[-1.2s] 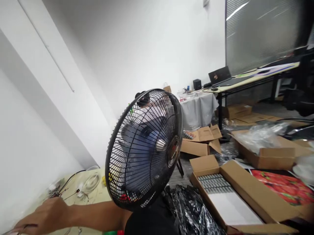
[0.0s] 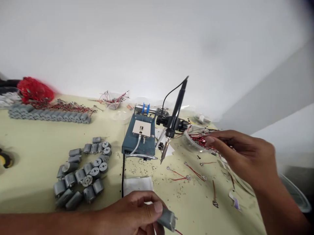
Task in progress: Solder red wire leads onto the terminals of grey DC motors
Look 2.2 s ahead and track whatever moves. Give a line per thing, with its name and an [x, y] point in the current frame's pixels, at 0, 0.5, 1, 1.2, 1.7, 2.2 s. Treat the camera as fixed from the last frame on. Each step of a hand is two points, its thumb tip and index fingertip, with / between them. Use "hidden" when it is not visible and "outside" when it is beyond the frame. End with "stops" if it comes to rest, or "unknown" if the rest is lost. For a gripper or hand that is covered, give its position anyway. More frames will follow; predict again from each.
grey DC motor: [167, 219] [151, 174] [152, 167] [153, 168] [154, 166] [152, 165]
red wire lead: [179, 232] [165, 182] [163, 167] [165, 170] [161, 167] [158, 165]
left hand: [165, 207]/[161, 215] [151, 168]/[150, 171] [153, 166]/[153, 170] [153, 162]/[152, 160] [155, 167]/[152, 162] [156, 166]/[151, 161]
right hand: [204, 138]/[204, 140] [178, 167]/[174, 170] [171, 170]/[170, 171] [172, 169]/[173, 170] [171, 170]/[171, 171] [173, 172]/[174, 172]

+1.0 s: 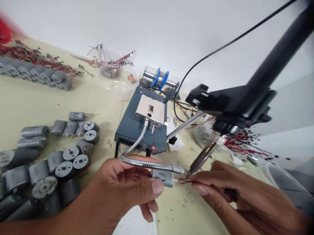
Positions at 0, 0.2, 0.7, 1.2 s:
red wire lead: [189, 183] [190, 190] [183, 181] [180, 180]
left hand: [171, 181]/[164, 180] [167, 170]/[162, 160] [171, 179]/[162, 166] [175, 181]/[164, 166]

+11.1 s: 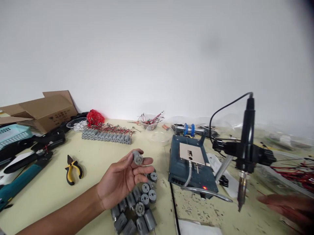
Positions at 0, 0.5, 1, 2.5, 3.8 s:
grey DC motor: [137, 158] [180, 193] outside [230, 218] [231, 219]
red wire lead: hidden hidden [268, 199] [274, 229] hidden

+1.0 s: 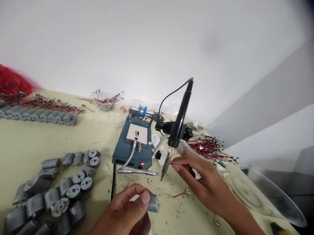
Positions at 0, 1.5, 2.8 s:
grey DC motor: [153, 203] [152, 186] [152, 186]
red wire lead: [178, 164] [176, 186] hidden
left hand: [150, 191]/[149, 204] [154, 188]/[149, 183] [158, 190]/[155, 185]
right hand: [176, 164]/[170, 169] [172, 184]/[173, 192] unknown

